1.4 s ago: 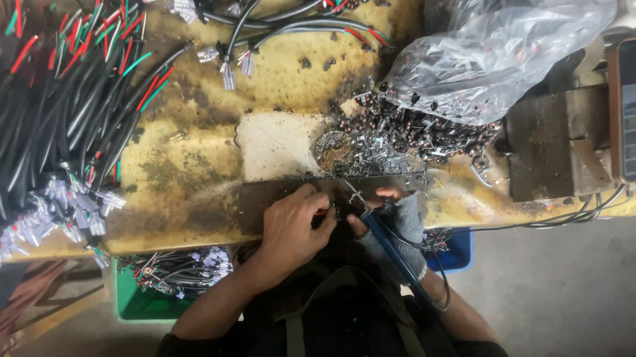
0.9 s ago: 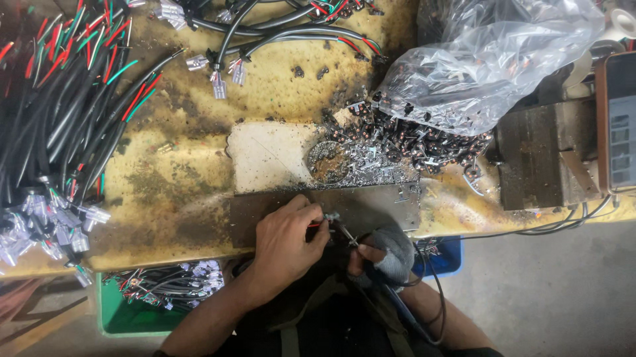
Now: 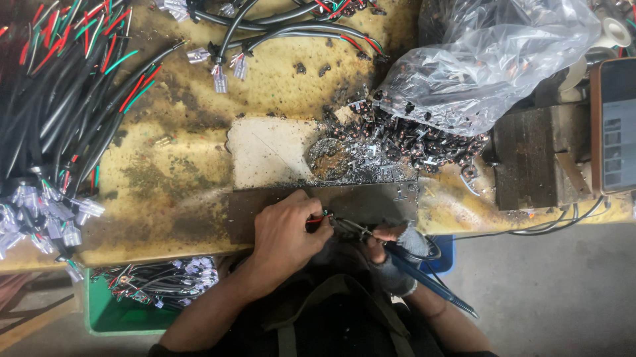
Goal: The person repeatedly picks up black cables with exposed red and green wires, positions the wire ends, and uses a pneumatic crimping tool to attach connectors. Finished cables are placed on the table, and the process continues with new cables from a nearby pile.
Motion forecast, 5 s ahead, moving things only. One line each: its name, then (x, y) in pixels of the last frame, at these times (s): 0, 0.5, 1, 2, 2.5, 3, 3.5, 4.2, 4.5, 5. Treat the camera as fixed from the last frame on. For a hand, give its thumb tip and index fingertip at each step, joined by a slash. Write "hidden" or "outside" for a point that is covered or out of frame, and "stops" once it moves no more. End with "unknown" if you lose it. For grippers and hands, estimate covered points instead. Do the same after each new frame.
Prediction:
blue-handled corded soldering iron: (409, 269) (394, 276) (401, 270) (395, 204) (412, 194) (400, 216) (409, 223) (395, 221) (380, 247) (404, 210)
black cable with red wire and small connector: (317, 220) (317, 220) (317, 220) (318, 219) (318, 219) (319, 219) (319, 218) (319, 218) (320, 219) (332, 222)
right hand: (378, 231)/(379, 239) (363, 244)/(369, 240) (367, 241)/(374, 235) (378, 167)/(396, 164) (398, 161)/(413, 154) (379, 182)/(400, 181) (391, 194)/(405, 190) (399, 207)/(388, 181) (380, 216)/(371, 196) (385, 192)/(398, 174)

